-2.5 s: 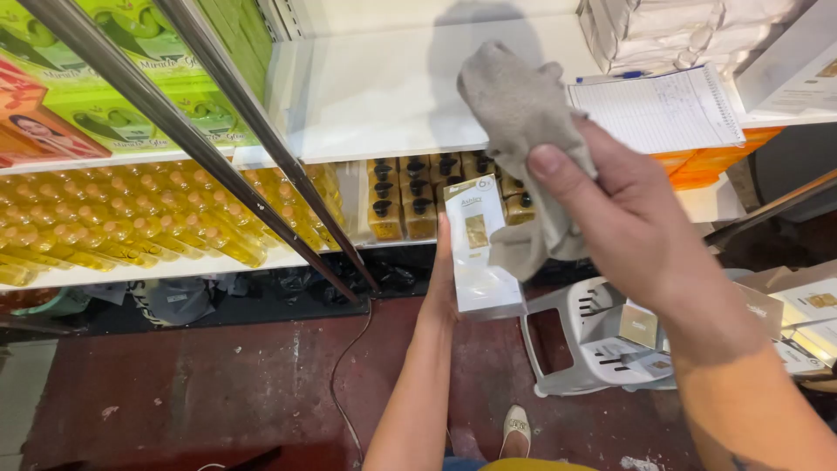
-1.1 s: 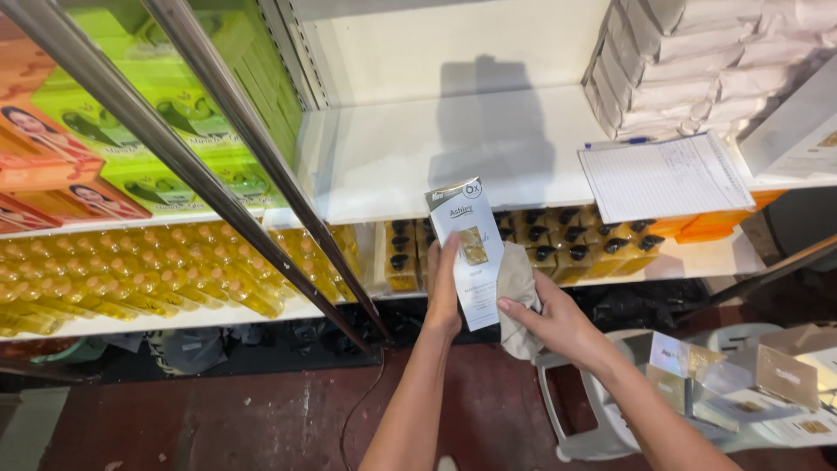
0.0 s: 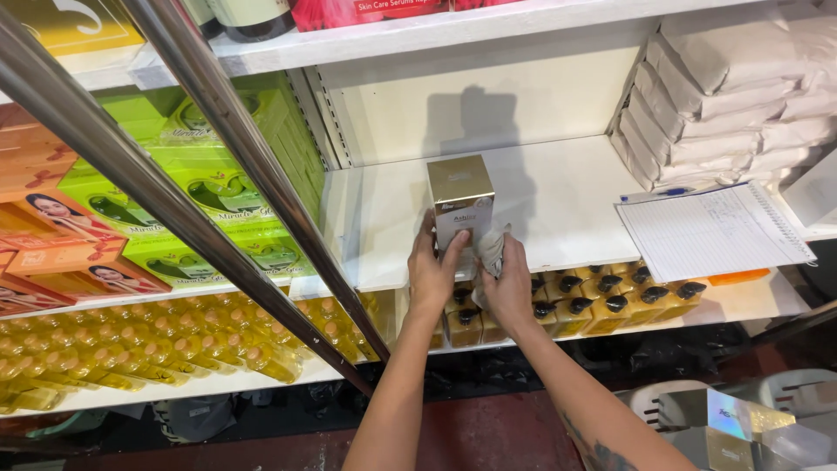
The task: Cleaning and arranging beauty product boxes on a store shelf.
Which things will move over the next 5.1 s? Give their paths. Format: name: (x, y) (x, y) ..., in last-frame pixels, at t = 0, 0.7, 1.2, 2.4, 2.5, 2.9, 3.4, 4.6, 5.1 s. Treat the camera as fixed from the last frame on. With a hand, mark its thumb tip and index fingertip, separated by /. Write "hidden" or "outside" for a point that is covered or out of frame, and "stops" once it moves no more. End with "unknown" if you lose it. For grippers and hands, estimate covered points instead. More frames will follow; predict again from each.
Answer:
grey cleaning cloth: (489, 259) (557, 295) (749, 360) outside outside outside outside (690, 375) (646, 385)
white and gold Ashley box: outside outside outside outside outside outside outside (672, 360) (577, 375)
left hand: (466, 233)/(428, 210) (502, 295)/(445, 265) (660, 345)/(625, 286) outside outside outside/(834, 386) outside/(820, 387) (605, 317)/(632, 343) (536, 357)/(578, 356)
right hand: (479, 260)/(502, 233) (548, 295)/(573, 263) (732, 361)/(771, 335) outside outside outside outside (713, 361)/(661, 355) (642, 379)/(626, 362)

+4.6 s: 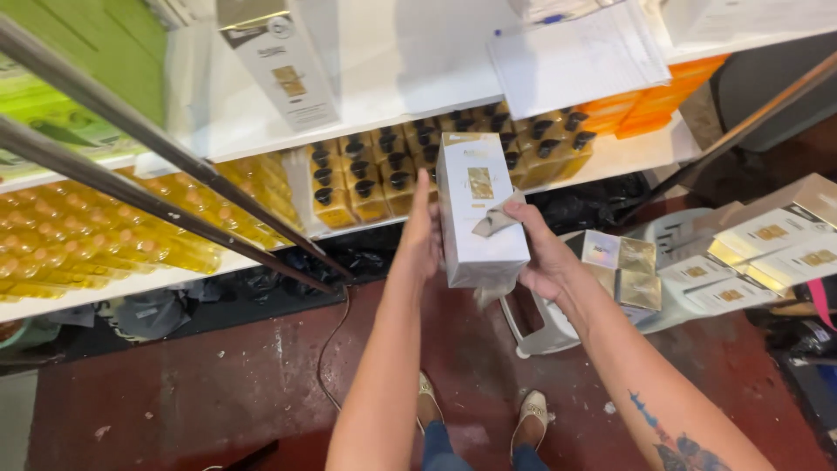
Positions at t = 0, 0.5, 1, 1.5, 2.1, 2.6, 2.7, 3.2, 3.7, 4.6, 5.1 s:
grey cleaning cloth: (497, 222) (454, 237) (380, 162) (386, 226) (413, 278) (402, 189) (406, 208) (401, 177) (394, 275) (431, 273) (456, 296)
white and gold Ashley box: (480, 209) (410, 238) (417, 245) (431, 280) (415, 222) (448, 259) (445, 259) (441, 260) (408, 219) (380, 226) (427, 210)
left hand: (422, 174)/(466, 202) (367, 226)/(417, 223) (370, 213)/(419, 213) (396, 236)/(424, 219) (375, 219)/(424, 219) (399, 226)/(442, 228) (397, 224)/(440, 233) (385, 219)/(427, 222) (369, 221)/(417, 210) (327, 212)/(380, 198) (399, 194)/(396, 195)
right hand: (510, 203)/(480, 208) (442, 230)/(444, 219) (379, 193)/(392, 142) (368, 239)/(384, 192) (420, 277)/(421, 250) (446, 153)/(456, 132) (426, 235)/(436, 202) (371, 206)/(387, 160) (390, 331)/(391, 276) (427, 274)/(430, 266) (469, 223)/(438, 228)

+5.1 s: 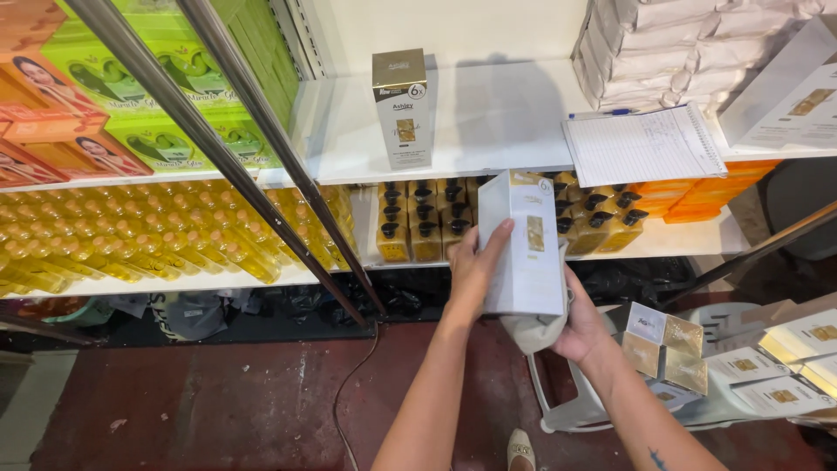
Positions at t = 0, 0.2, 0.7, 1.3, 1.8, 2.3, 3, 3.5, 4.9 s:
grey cleaning cloth: (536, 327) (546, 295) (497, 226) (502, 277) (554, 280) (556, 167) (525, 318) (555, 260) (534, 302)
white and gold Ashley box: (521, 245) (508, 237) (492, 261) (473, 237) (490, 243) (526, 240) (507, 233) (478, 243) (491, 198)
left hand: (506, 226)/(494, 228) (494, 225)/(489, 220) (464, 256)/(477, 255) (444, 235)/(484, 231) (462, 231)/(497, 235) (500, 229)/(504, 233) (486, 218)/(467, 216) (452, 232)/(489, 236) (456, 188)/(476, 186)
right hand: (558, 262)/(525, 263) (549, 256)/(531, 260) (467, 249)/(485, 217) (509, 264)/(510, 265) (541, 290)/(543, 276) (559, 158)/(528, 165) (535, 264)/(506, 266) (540, 260)/(549, 252) (541, 242)/(532, 246)

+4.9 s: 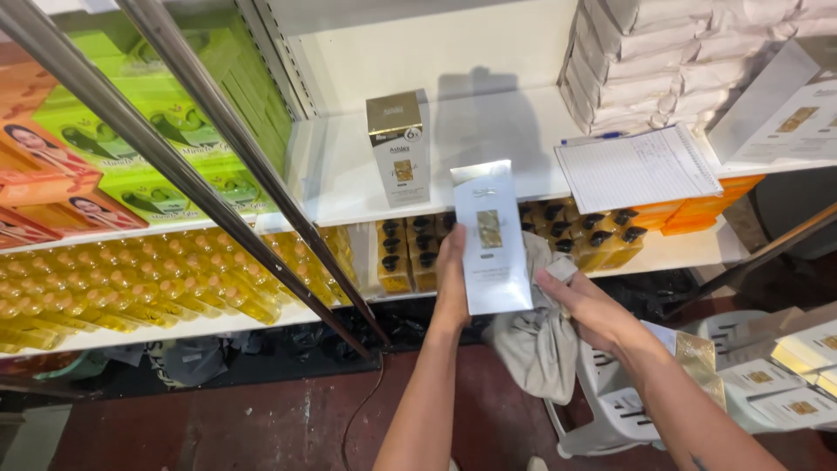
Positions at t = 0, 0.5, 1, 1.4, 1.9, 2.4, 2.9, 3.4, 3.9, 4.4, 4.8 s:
grey cleaning cloth: (539, 334) (524, 210) (484, 189) (471, 191) (454, 187) (542, 206) (792, 259) (806, 306) (756, 361) (715, 418) (713, 423)
white and gold Ashley box: (399, 150) (399, 150) (398, 147) (389, 147) (367, 148) (363, 157) stops
white and gold Ashley box: (490, 238) (482, 175) (453, 150) (440, 139) (418, 141) (413, 156) stops
left hand: (457, 229)/(475, 224) (469, 200)/(448, 166) (432, 179)/(400, 162) (392, 180)/(344, 144) (376, 185)/(329, 155) (507, 273)/(507, 241) (691, 345)/(686, 286) (743, 303)/(741, 279) (722, 370)/(738, 343) (681, 392)/(698, 363) (649, 393)/(676, 368)
right hand: (541, 276)/(533, 278) (493, 227)/(499, 180) (457, 196)/(468, 155) (445, 185)/(450, 152) (427, 191)/(438, 169) (535, 194)/(537, 184) (805, 246)/(782, 228) (813, 327)/outside (737, 374)/(766, 334) (711, 425)/(741, 405) (704, 431)/(735, 413)

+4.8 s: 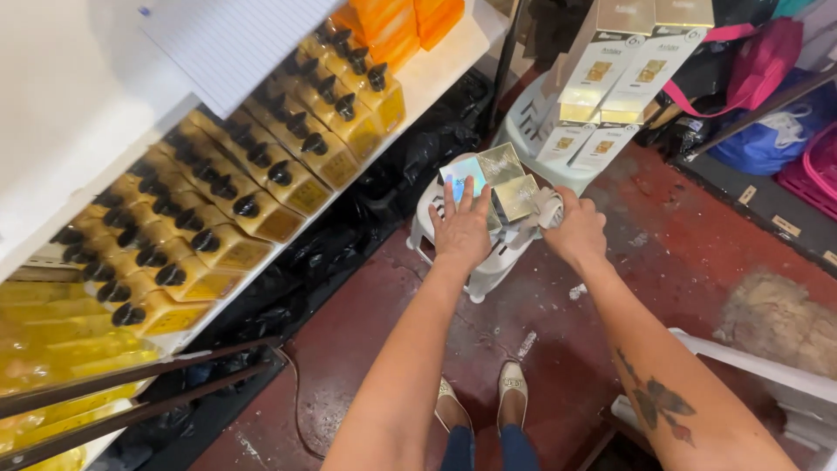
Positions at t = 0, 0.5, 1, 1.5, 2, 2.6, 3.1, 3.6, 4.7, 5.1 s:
grey cleaning cloth: (544, 212) (516, 208) (510, 200) (549, 202) (535, 121) (381, 204) (285, 225) (203, 384) (204, 445) outside
white and gold Ashley box: (517, 203) (507, 204) (509, 196) (533, 202) (506, 169) (399, 166) (376, 288) (269, 260) (183, 371) (165, 361)
left hand: (476, 232)/(486, 185) (481, 224)/(491, 182) (485, 212)/(493, 171) (499, 234)/(503, 166) (527, 197)/(483, 124) (363, 138)/(420, 144) (296, 234)/(364, 214) (218, 270)/(283, 242) (79, 379)/(164, 315) (108, 371)/(171, 324)
right hand: (540, 227)/(557, 187) (505, 229)/(525, 182) (494, 220)/(519, 176) (526, 218)/(560, 173) (504, 156)/(550, 93) (389, 266)/(364, 200) (313, 258)/(280, 191) (248, 450)/(171, 378) (249, 462)/(154, 446) outside

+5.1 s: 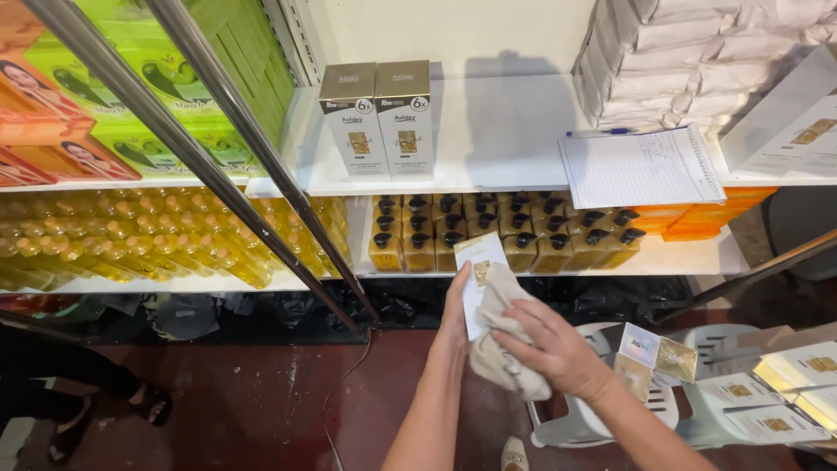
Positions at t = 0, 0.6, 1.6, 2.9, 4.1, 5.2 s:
grey cleaning cloth: (505, 338) (487, 251) (538, 292) (508, 304) (500, 214) (546, 291)
white and gold Ashley box: (485, 281) (505, 313) (490, 274) (499, 261) (497, 291) (495, 253)
left hand: (466, 263)/(497, 268) (473, 269)/(487, 268) (458, 249)/(497, 244) (472, 242)/(508, 249) (461, 252)/(498, 251) (461, 238)/(508, 244)
right hand: (518, 352)/(496, 333) (479, 290)/(472, 236) (525, 294)/(518, 293) (487, 349)/(498, 286) (484, 232)/(505, 193) (533, 284)/(518, 277)

